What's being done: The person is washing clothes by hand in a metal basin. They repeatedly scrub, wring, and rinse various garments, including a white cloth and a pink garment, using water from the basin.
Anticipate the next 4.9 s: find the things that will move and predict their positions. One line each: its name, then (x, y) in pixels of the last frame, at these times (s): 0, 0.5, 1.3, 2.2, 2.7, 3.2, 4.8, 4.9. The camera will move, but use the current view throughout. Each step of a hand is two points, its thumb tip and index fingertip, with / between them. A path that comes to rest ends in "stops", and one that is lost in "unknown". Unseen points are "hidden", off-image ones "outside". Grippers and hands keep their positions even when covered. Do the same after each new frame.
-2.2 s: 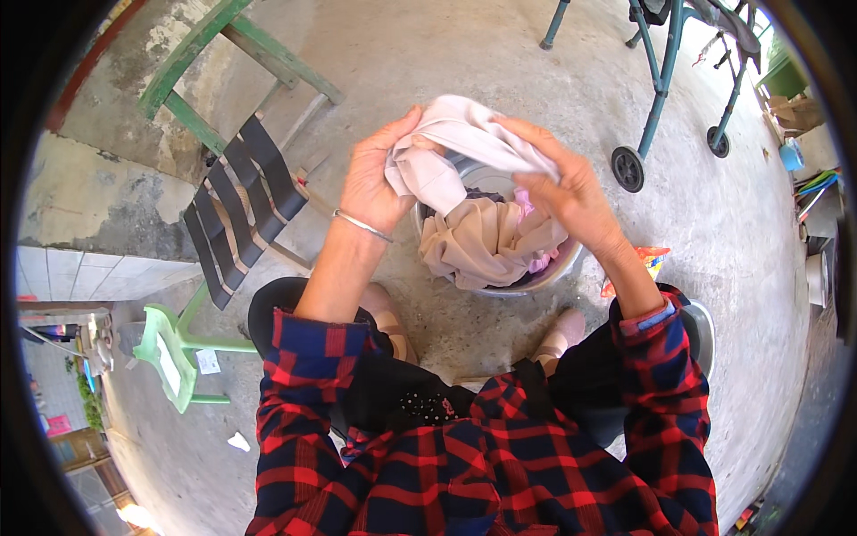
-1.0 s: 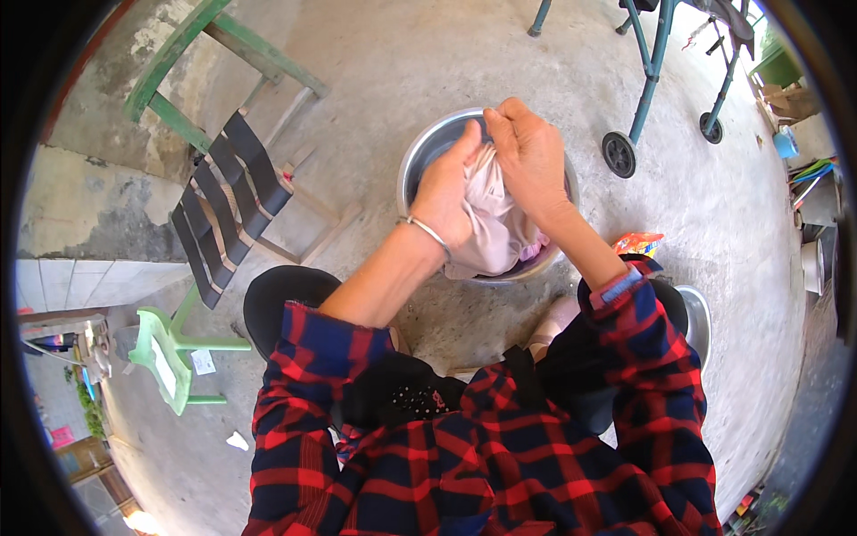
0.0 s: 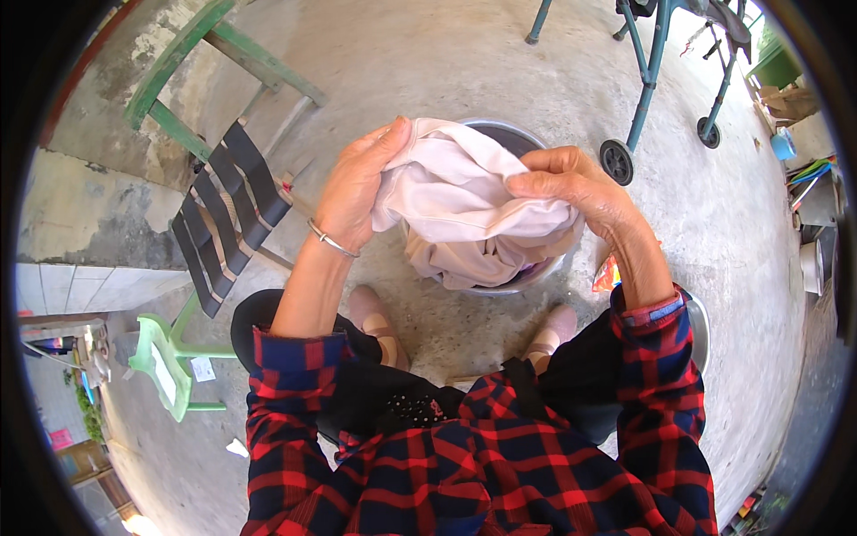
pale beige garment: (471, 201) (465, 194) (457, 190) (488, 239) (469, 271) (455, 267) (444, 220) (444, 179)
left hand: (400, 119)/(435, 133) (406, 125)/(439, 134) (372, 99)/(404, 103) (482, 157)/(499, 168) (465, 154)/(483, 159) (455, 152)/(470, 170) (453, 150)/(482, 152) (447, 152)/(474, 154)
right hand: (515, 178)/(511, 188) (545, 126)/(521, 137) (488, 191)/(481, 134) (464, 138)/(482, 154) (441, 188)/(457, 193) (438, 194)/(445, 187) (454, 162)/(470, 164) (448, 179)/(462, 176)

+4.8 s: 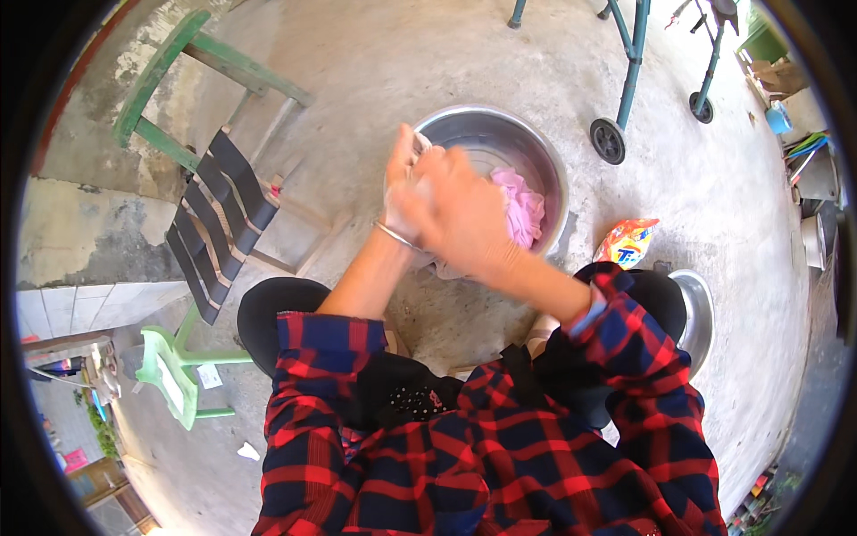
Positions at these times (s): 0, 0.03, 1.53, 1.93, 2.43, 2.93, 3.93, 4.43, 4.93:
pale beige garment: (431, 208) (428, 166) (450, 181) (427, 169) (456, 159) (484, 155) (510, 196) (461, 197) (462, 194)
left hand: (436, 136)/(466, 136) (429, 139)/(457, 138) (396, 70)/(422, 79) (355, 81)/(364, 65) (338, 127)/(349, 90) (370, 82)/(386, 89) (478, 175)/(484, 186) (425, 126)/(457, 136) (432, 123)/(463, 135)
right hand: (436, 148)/(454, 149) (431, 166)/(446, 162) (501, 150)/(487, 135) (495, 180)/(494, 183) (568, 107)/(564, 122) (596, 101)/(589, 110) (589, 106)/(574, 109) (516, 192)/(517, 211) (518, 172)/(522, 167)

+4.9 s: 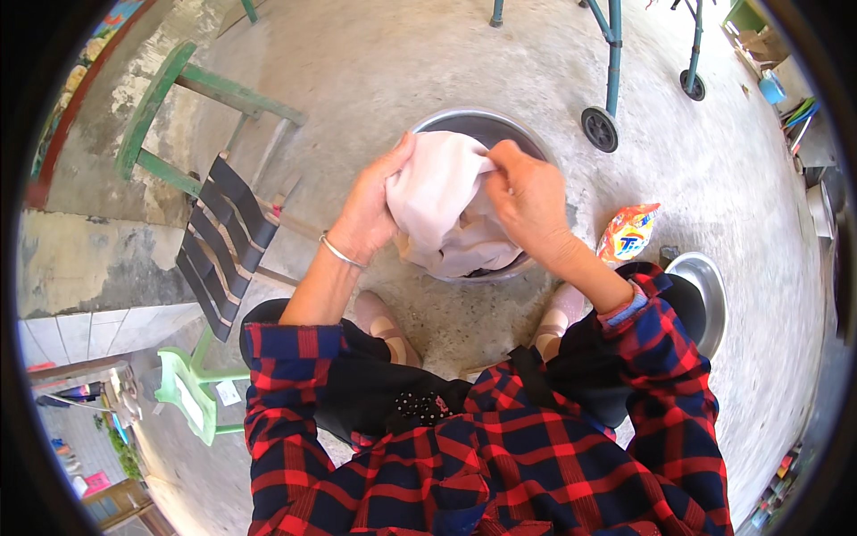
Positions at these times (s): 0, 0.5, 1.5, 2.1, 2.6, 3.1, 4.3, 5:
pale beige garment: (445, 198) (456, 194) (442, 178) (476, 175) (456, 193) (446, 202) (466, 209) (487, 226)
left hand: (408, 133)/(441, 142) (398, 132)/(422, 138) (346, 134)/(389, 120) (397, 138)/(431, 116) (354, 150)/(392, 138) (347, 196)/(368, 168) (425, 194)/(445, 199) (438, 215)/(440, 201)
right hand: (497, 171)/(500, 166) (538, 142)/(532, 135) (524, 133)/(502, 144) (575, 91)/(537, 104) (514, 159)/(494, 134) (512, 170)/(498, 160) (414, 235)/(424, 213) (601, 146)/(597, 146)

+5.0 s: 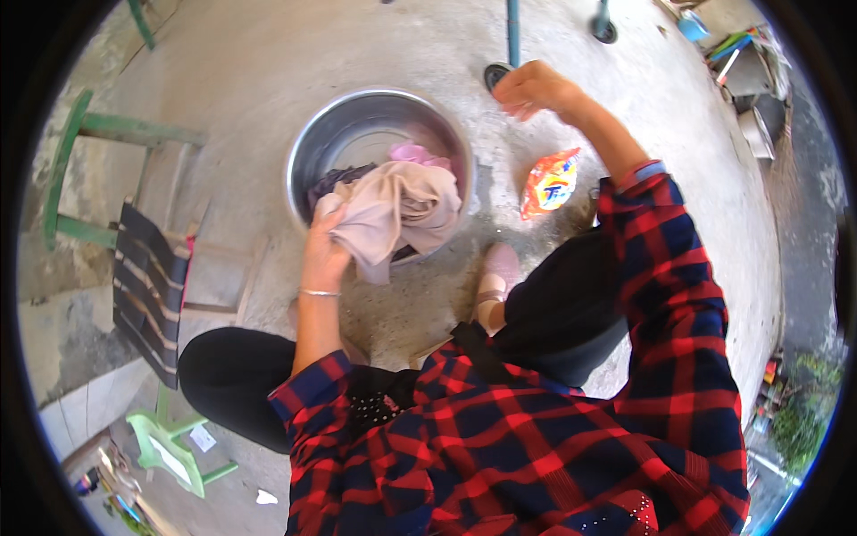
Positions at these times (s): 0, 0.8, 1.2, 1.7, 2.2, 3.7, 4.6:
pale beige garment: (395, 208) (395, 205) (389, 199) (377, 208) (368, 223) (347, 210) (375, 228)
left hand: (341, 208)/(342, 193) (330, 202)/(342, 190) (325, 192)/(346, 172) (316, 196)/(350, 167) (316, 205)/(351, 179) (309, 192)/(346, 187) (337, 180)/(356, 175)
right hand: (502, 101)/(499, 102) (544, 180)/(547, 184) (543, 183)/(548, 187) (517, 124)/(531, 137) (361, 179)/(383, 174) (328, 246)/(337, 238) (340, 186)/(345, 187)

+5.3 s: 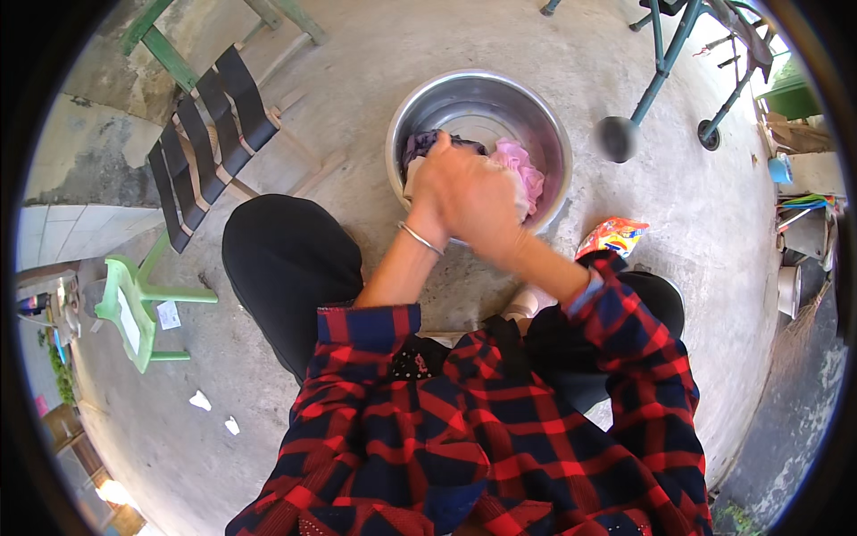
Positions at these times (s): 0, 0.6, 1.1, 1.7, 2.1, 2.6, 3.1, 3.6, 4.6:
pale beige garment: (469, 185) (486, 197) (468, 165) (490, 161) (481, 185) (468, 180) (461, 183) (490, 169) (484, 191)
left hand: (445, 140)/(466, 147) (473, 133)/(498, 148) (391, 102)/(402, 93) (386, 112)/(431, 107) (460, 139)/(486, 138) (451, 137)/(458, 157) (461, 146)/(476, 150) (462, 99)/(475, 100) (475, 126)/(493, 133)
right hand: (440, 177)/(453, 174) (483, 128)/(497, 131) (526, 177)/(500, 133) (537, 129)/(526, 112) (476, 143)/(491, 130) (438, 183)/(453, 177) (449, 170)/(467, 164) (500, 166)/(490, 146) (486, 120)/(499, 131)

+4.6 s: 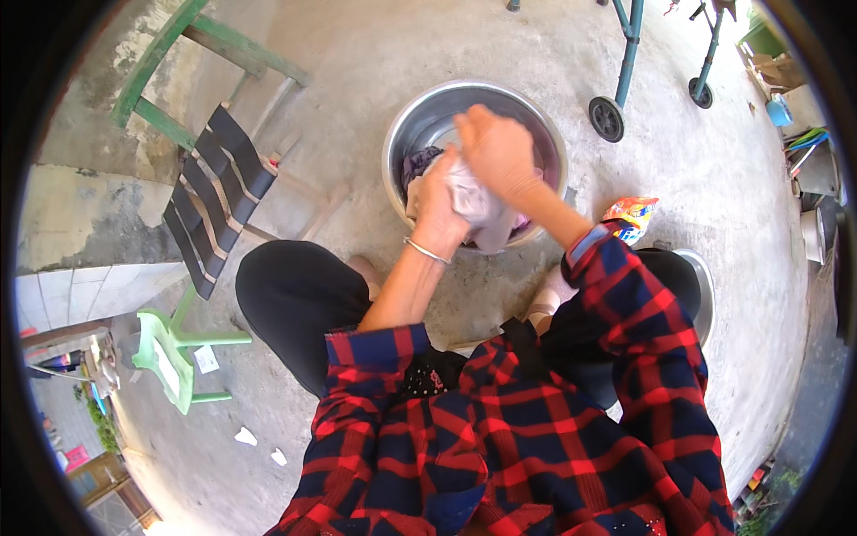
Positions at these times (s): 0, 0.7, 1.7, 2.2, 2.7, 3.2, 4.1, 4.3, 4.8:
pale beige garment: (471, 198) (470, 147) (499, 151) (484, 141) (463, 173) (481, 179) (475, 173) (472, 174) (453, 198)
left hand: (449, 138)/(468, 141) (429, 115)/(437, 99) (482, 168)/(475, 137) (409, 143)/(430, 115) (406, 141)/(409, 122) (463, 174)/(454, 147) (454, 148)/(462, 130) (422, 134)/(457, 126) (425, 151)/(458, 149)
right hand: (456, 131)/(473, 138) (538, 162)/(518, 119) (563, 109)/(552, 88) (557, 103)/(543, 84) (602, 118)/(590, 119) (621, 221)/(614, 218) (635, 220)/(634, 224) (637, 159)/(638, 166) (444, 169)/(458, 164)

